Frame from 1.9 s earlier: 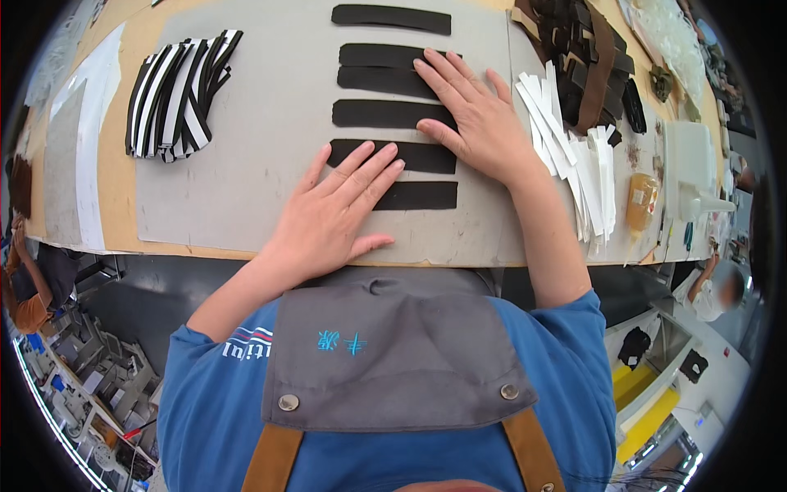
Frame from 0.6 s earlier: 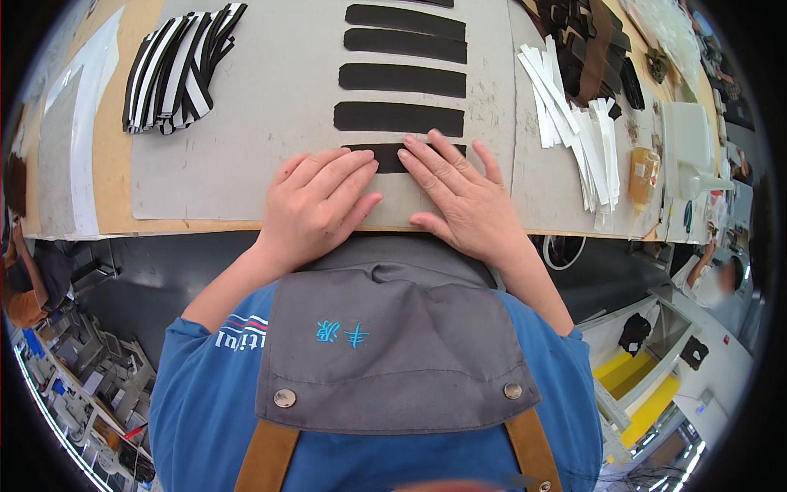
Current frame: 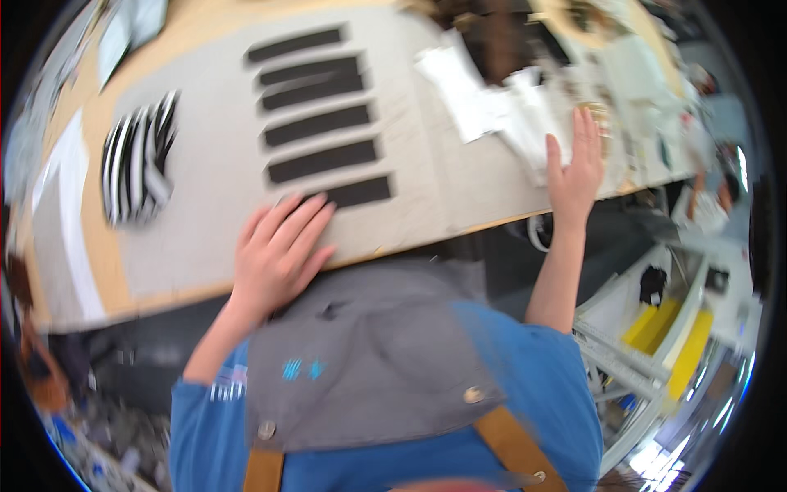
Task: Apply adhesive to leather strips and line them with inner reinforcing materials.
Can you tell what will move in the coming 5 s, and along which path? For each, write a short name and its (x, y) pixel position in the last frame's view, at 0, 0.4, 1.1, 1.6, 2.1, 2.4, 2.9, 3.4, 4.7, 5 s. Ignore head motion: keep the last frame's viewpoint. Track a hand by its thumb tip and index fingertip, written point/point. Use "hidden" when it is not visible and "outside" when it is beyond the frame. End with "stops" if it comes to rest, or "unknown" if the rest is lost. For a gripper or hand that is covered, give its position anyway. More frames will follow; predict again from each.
amber glue squeeze bottle: (599, 125) (586, 120) (562, 175) (501, 201) (486, 216) (475, 221) (476, 215) (484, 215) (381, 233) (368, 245)
left hand: (324, 247)/(325, 211) (314, 239)/(310, 203) (300, 245)/(285, 251) (301, 253)/(295, 216) (286, 244)/(285, 219) (284, 243)/(285, 220) (283, 239)/(284, 219) (276, 242)/(284, 223) (286, 244)/(289, 222) (287, 245)/(290, 223)
right hand: (545, 138)/(569, 112) (574, 122)/(603, 126) (575, 209)/(552, 134) (521, 224)/(486, 162) (476, 245)/(481, 170) (454, 251)/(478, 168) (472, 249)/(466, 169) (479, 249)/(482, 173) (362, 285)/(384, 179) (350, 304)/(356, 192)

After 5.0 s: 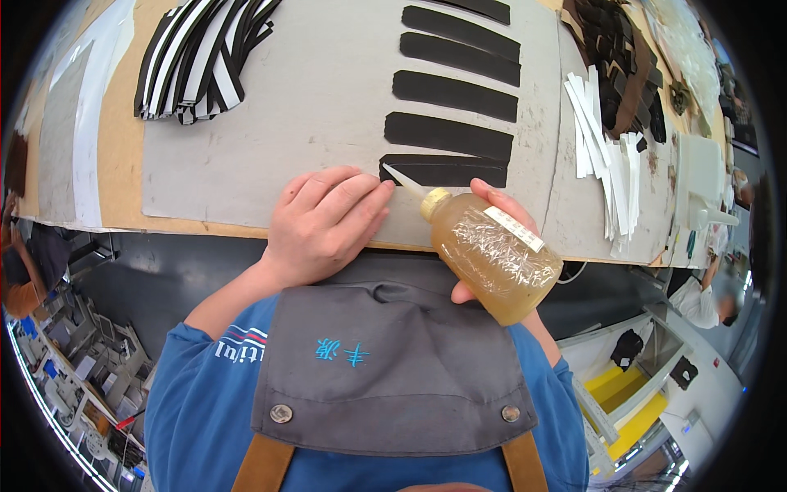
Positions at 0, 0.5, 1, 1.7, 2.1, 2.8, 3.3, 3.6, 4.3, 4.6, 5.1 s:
amber glue squeeze bottle: (492, 252) (570, 264) (566, 261) (505, 243) (594, 221) (584, 247) (562, 254) (581, 234) (591, 231) (582, 233) (562, 225)
left hand: (368, 207)/(387, 186) (363, 205)/(383, 188) (363, 203)/(381, 187) (365, 208)/(385, 189) (368, 206)/(384, 189) (376, 197)/(401, 173) (392, 212)/(413, 195) (382, 196)/(405, 167) (328, 165)/(368, 139) stops
right hand: (433, 300)/(485, 187) (556, 297)/(577, 211) (552, 292)/(570, 211) (473, 291)/(498, 178) (620, 260)/(587, 185) (594, 274)/(581, 207) (555, 285)/(558, 203) (603, 270)/(570, 193) (597, 253)/(587, 191) (577, 253)/(583, 190) (547, 256)/(562, 176)

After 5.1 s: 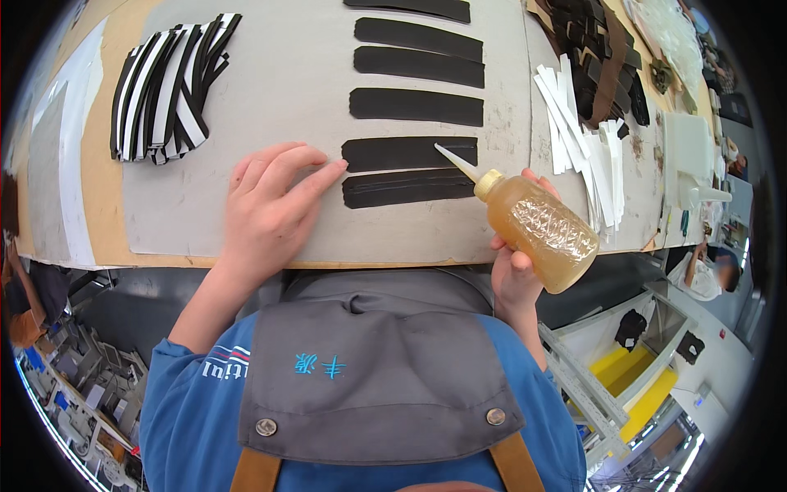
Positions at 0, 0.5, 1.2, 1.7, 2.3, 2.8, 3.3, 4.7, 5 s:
amber glue squeeze bottle: (539, 229) (483, 225) (556, 242) (549, 236) (474, 221) (583, 211) (571, 229) (575, 194) (570, 193)
left hand: (299, 191)/(337, 166) (305, 195)/(342, 171) (308, 194)/(337, 171) (309, 195)/(337, 174) (316, 196)/(344, 174) (306, 198)/(337, 176) (306, 199)/(339, 179) (291, 151)/(341, 122) (293, 151)/(339, 128)
right hand: (521, 266)/(539, 175) (445, 276)/(478, 161) (527, 278)/(558, 189) (532, 272)/(552, 184) (442, 274)/(467, 157) (612, 242)/(572, 178) (586, 251)/(572, 192) (590, 213)/(573, 165) (568, 209)/(568, 159)

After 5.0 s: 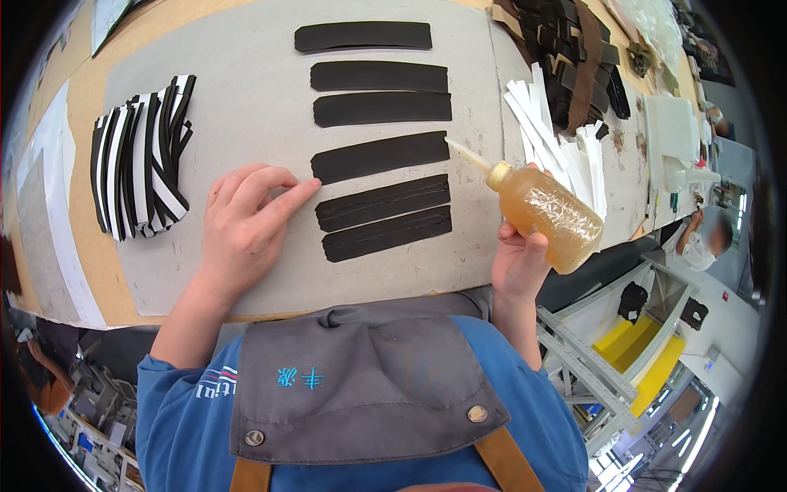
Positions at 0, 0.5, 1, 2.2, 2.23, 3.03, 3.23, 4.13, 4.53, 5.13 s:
amber glue squeeze bottle: (546, 215) (514, 215) (448, 222) (525, 220) (521, 218) (559, 186) (574, 199) (562, 188) (539, 163) (527, 167)
black leather strip: (382, 107) (382, 107) (382, 107) (382, 107) (382, 107) (382, 107) (382, 107) (371, 115) stops
left hand: (270, 207)/(310, 182) (276, 208)/(311, 184) (280, 208)/(317, 184) (281, 210)/(310, 189) (283, 209)/(311, 189) (280, 209)/(308, 178) (295, 187)/(315, 134) (286, 180)/(296, 148) stops
right hand: (542, 240)/(544, 173) (503, 248)/(508, 164) (413, 273)/(442, 156) (519, 250)/(523, 170) (513, 252)/(517, 169) (585, 225)/(535, 150) (601, 231)/(561, 167) (583, 218)/(547, 147) (541, 183)/(530, 131) (518, 184)/(522, 129)

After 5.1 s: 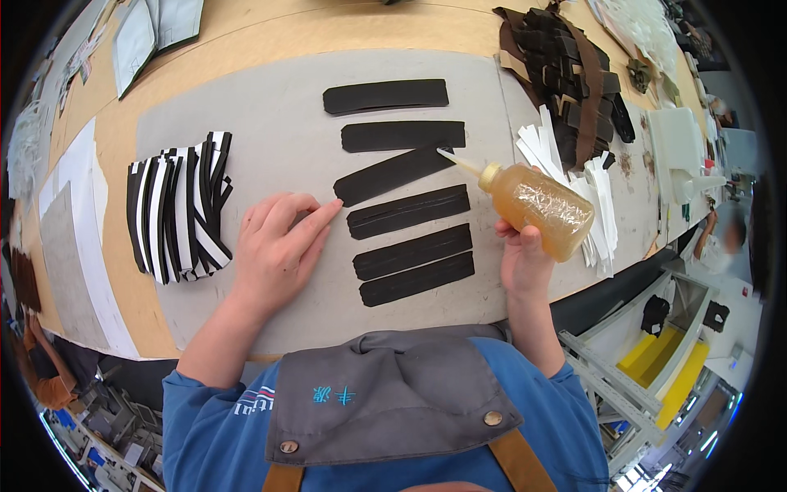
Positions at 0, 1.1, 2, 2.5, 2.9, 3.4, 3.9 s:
amber glue squeeze bottle: (539, 209) (464, 251) (531, 218) (467, 236) (556, 210) (592, 221) (592, 220)
left hand: (319, 226)/(335, 205) (321, 227)/(339, 205) (313, 230)/(335, 209) (313, 234)/(342, 208) (312, 232)/(336, 209) (313, 210)/(330, 173) (355, 182)/(377, 134)
right hand: (531, 229)/(533, 171) (411, 299)/(452, 192) (516, 245)/(523, 175) (439, 283)/(460, 175) (575, 241)/(540, 176) (618, 250)/(584, 191) (618, 246)/(580, 188)

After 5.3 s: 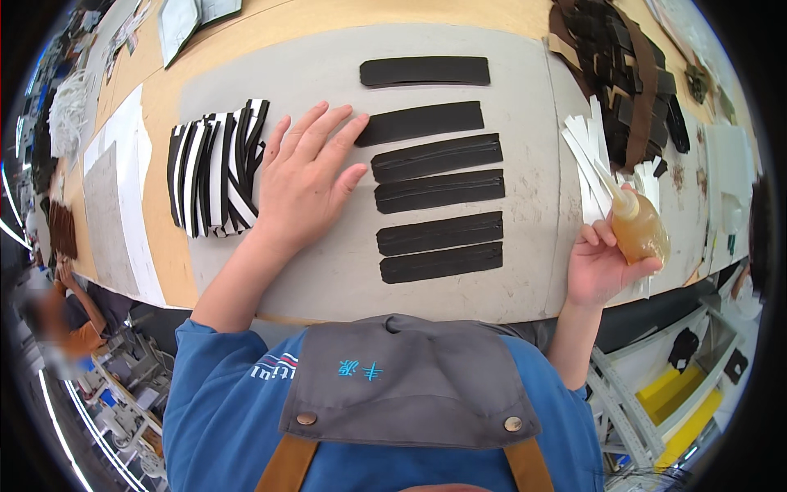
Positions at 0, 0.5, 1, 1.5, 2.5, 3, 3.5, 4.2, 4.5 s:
amber glue squeeze bottle: (638, 230) (611, 197) (588, 171) (563, 169) (477, 207) (584, 187) (544, 178) (597, 149) (693, 226)
left hand: (358, 165)/(361, 119) (348, 183)/(357, 136) (331, 169)/(347, 152) (331, 172)/(349, 154) (336, 175)/(355, 154) (330, 174)/(349, 156) (329, 175)/(351, 155) (330, 175)/(350, 156) (323, 165)/(341, 149)
right hand: (660, 269)/(632, 195) (618, 236)/(605, 151) (586, 187)/(582, 152) (555, 189)/(560, 145) (413, 254)/(471, 139) (551, 206)/(588, 146) (518, 207)/(544, 133) (640, 180)/(585, 124) (724, 232)/(698, 203)

